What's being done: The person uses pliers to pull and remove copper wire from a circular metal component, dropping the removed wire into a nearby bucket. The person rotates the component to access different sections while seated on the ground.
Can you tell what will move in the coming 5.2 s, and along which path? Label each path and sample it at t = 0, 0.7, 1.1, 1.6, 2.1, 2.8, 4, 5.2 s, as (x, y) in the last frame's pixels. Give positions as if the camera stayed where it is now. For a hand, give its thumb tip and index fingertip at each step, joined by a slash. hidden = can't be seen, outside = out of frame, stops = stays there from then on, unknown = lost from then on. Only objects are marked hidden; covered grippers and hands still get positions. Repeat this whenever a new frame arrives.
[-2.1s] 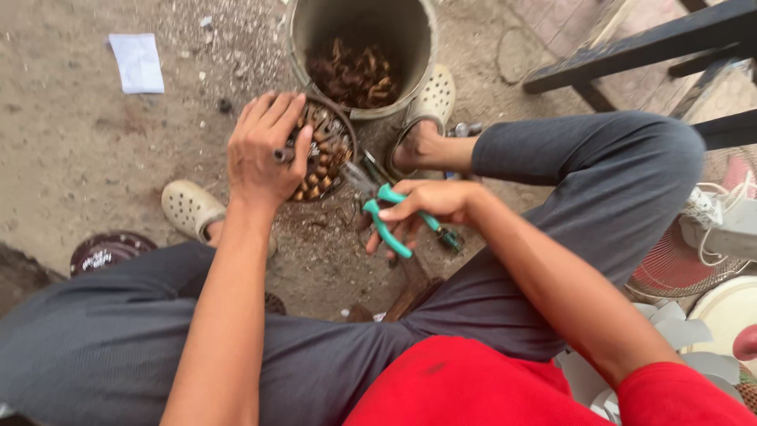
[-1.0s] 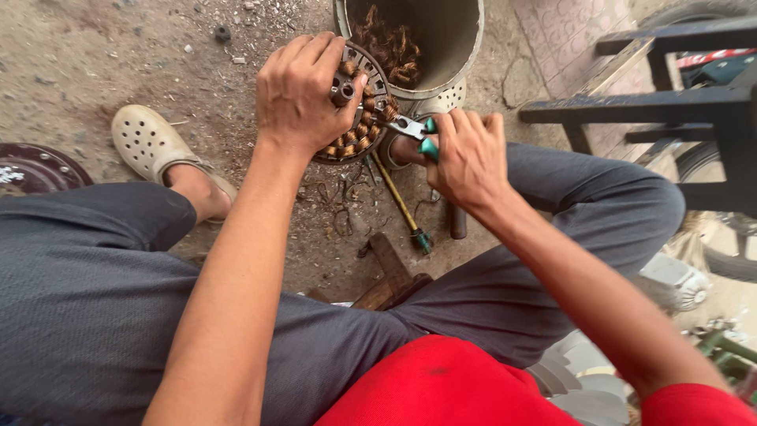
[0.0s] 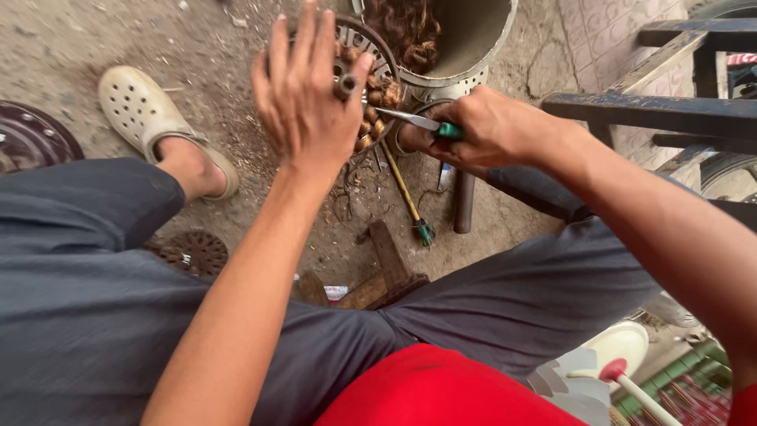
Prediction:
left hand: (369, 58)/(323, 13) (351, 59)/(322, 17) (348, 53)/(325, 30) (348, 57)/(327, 33) unknown
right hand: (432, 144)/(453, 147) (415, 144)/(448, 131) (444, 136)/(449, 129) (443, 153)/(453, 139) (440, 131)/(449, 82) (452, 121)/(457, 112) (447, 143)/(446, 117) (434, 145)/(447, 132)

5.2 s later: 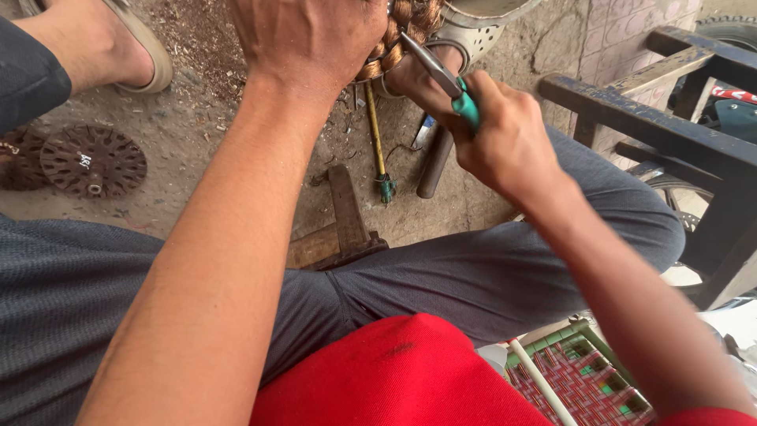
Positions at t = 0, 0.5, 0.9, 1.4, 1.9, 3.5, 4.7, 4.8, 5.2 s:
teal-handled long-nose pliers: (457, 93) (456, 101) (456, 97) (455, 97) (443, 105) (415, 126) (399, 39) (388, 3) (415, 126)
right hand: (449, 111)/(469, 101) (470, 140)/(449, 143) (436, 136)/(478, 132) (465, 138)/(478, 132) (443, 146)/(450, 130) (409, 177)/(411, 164) outside outside (422, 162)/(365, 137)

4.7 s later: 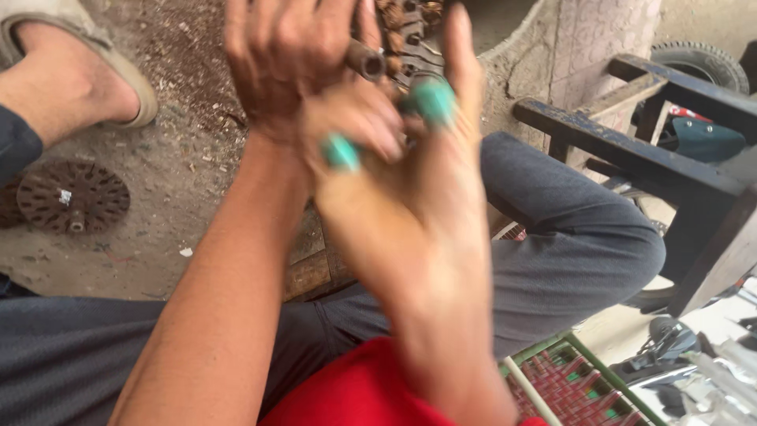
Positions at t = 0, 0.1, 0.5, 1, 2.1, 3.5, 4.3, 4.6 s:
teal-handled long-nose pliers: (396, 112) (387, 79) (409, 182) (396, 180) (417, 108) (444, 113) (419, 170) (406, 173)
round motor stator with copper coils: (369, 41) (374, 24) (353, 43) (353, 40) (354, 39) (343, 44) (348, 25) (353, 42)
left hand: outside/(346, 4) outside outside outside/(337, 1) outside outside outside (353, 8)/outside
right hand: (468, 36)/(397, 58) (458, 24)/(390, 37) (416, 220)/(360, 188) (396, 272)/(344, 177) (386, 112)/(420, 70) (418, 117)/(460, 97) (419, 211)/(411, 187) (421, 193)/(408, 178)

